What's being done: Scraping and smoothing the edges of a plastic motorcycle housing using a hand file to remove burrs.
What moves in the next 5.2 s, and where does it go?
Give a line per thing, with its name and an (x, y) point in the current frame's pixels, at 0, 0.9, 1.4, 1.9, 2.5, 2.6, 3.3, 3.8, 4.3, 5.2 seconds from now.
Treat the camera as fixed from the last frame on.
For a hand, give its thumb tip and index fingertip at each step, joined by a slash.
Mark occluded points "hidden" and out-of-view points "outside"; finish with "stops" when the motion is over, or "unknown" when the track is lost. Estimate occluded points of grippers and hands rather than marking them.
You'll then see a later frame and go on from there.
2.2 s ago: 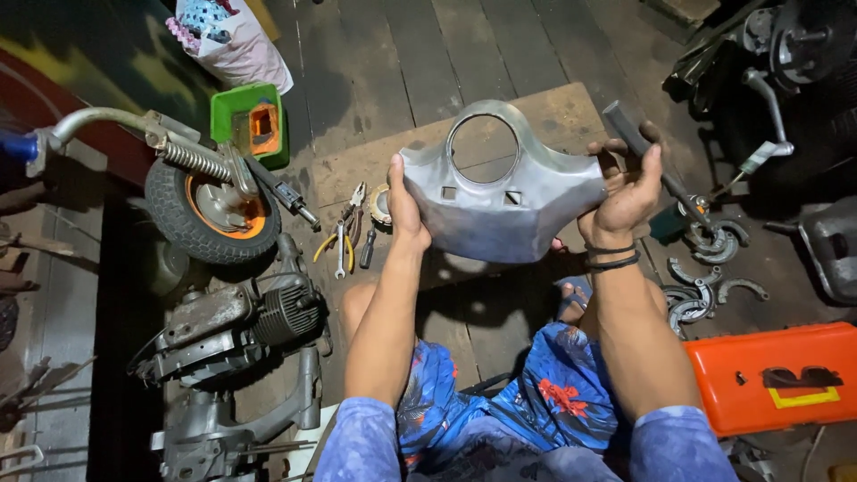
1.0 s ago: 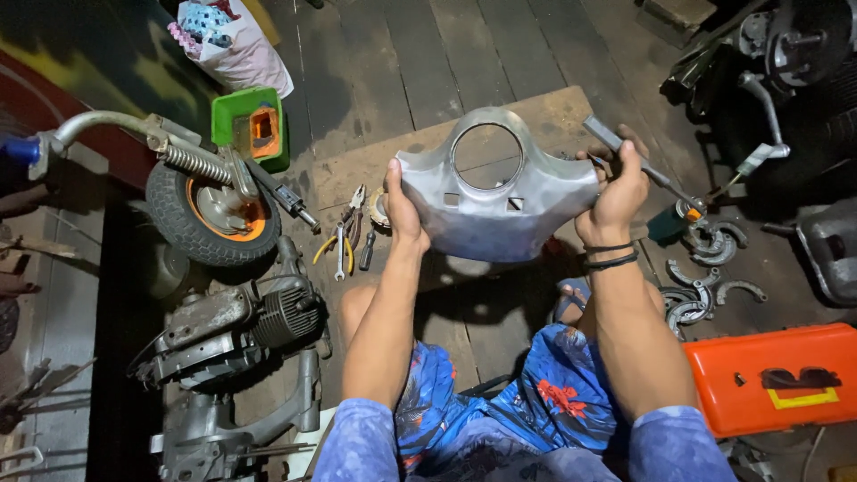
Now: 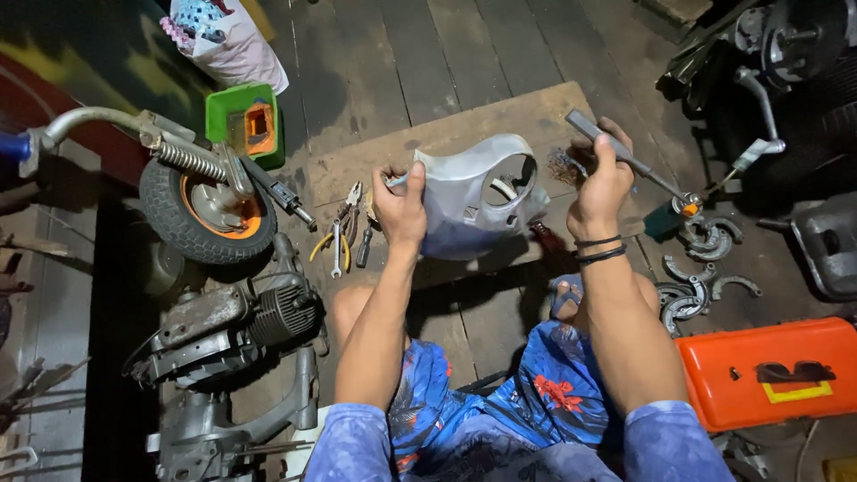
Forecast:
gray scooter handlebar housing: (466, 201) (472, 220) (490, 159) (460, 179) (429, 177) (423, 178) (419, 178) (465, 182) (482, 220) (461, 239)
flat metal hand file: (624, 155) (594, 168) (596, 164) (568, 168) (575, 173) (570, 176) (532, 175) (557, 162) (536, 165) (508, 188)
left hand: (424, 164)/(406, 175) (409, 154)/(392, 145) (443, 207)/(458, 185) (410, 205)/(438, 186) (377, 226)/(400, 210) (373, 229)/(395, 214) (382, 195)/(404, 181) (391, 166)/(411, 171) (478, 204)/(451, 156) (437, 198)/(423, 174)
right hand: (605, 136)/(604, 122) (558, 153)/(546, 160) (596, 141)/(585, 175) (555, 140)/(540, 175) (546, 156)/(562, 124) (551, 169)/(563, 123) (518, 176)/(515, 166) (546, 168)/(540, 166) (508, 188)/(523, 171) (503, 205)/(494, 166)

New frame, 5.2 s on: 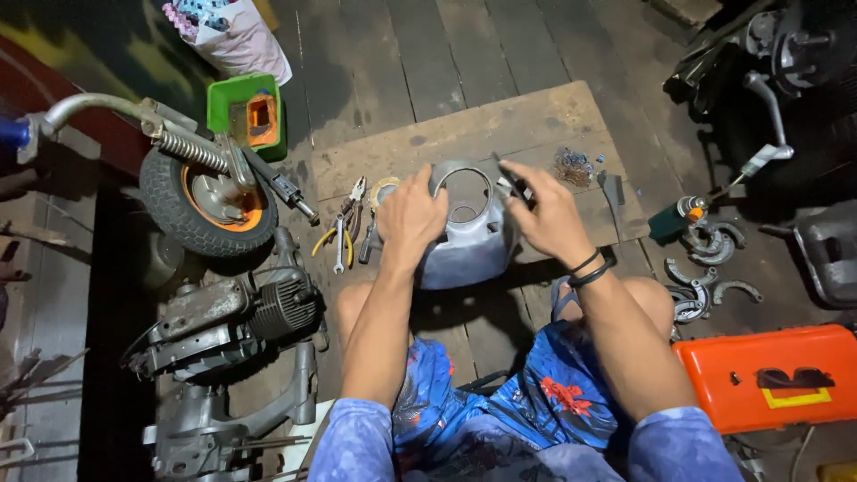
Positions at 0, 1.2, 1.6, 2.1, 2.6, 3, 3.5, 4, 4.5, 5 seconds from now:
flat metal hand file: (516, 185) (500, 202) (501, 202) (514, 196) (507, 203) (504, 200) stops
left hand: (442, 193)/(428, 169) (445, 195)/(425, 160) (445, 198)/(428, 160) (447, 198)/(432, 169) (459, 202)/(441, 168) stops
right hand: (509, 202)/(502, 162) (504, 203)/(498, 181) (506, 203)/(500, 182) (515, 199)/(510, 175) (511, 196)/(505, 182) (512, 195)/(505, 179) (508, 194)/(501, 177) (510, 193)/(504, 179) stops

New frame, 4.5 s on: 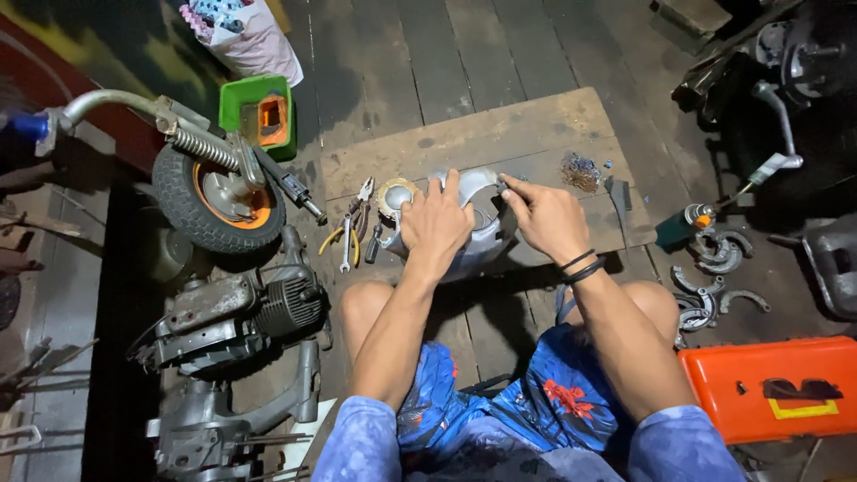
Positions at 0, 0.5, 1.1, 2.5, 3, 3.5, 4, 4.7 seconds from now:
flat metal hand file: (506, 198) (509, 198) (508, 198) (496, 205) (494, 206) (496, 208) (490, 209) (531, 184)
left hand: (468, 204)/(451, 172) (468, 203)/(449, 171) (469, 204)/(451, 172) (471, 209)/(457, 177) (469, 212)/(455, 178) (470, 214)/(456, 180) (470, 214)/(456, 181) (461, 185)/(432, 151)
right hand: (513, 195)/(508, 180) (518, 194)/(513, 180) (513, 191)/(509, 177) (500, 200)/(498, 189) (501, 204)/(497, 188) (502, 206)/(496, 191) (498, 207)/(491, 189) (508, 189)/(520, 189)

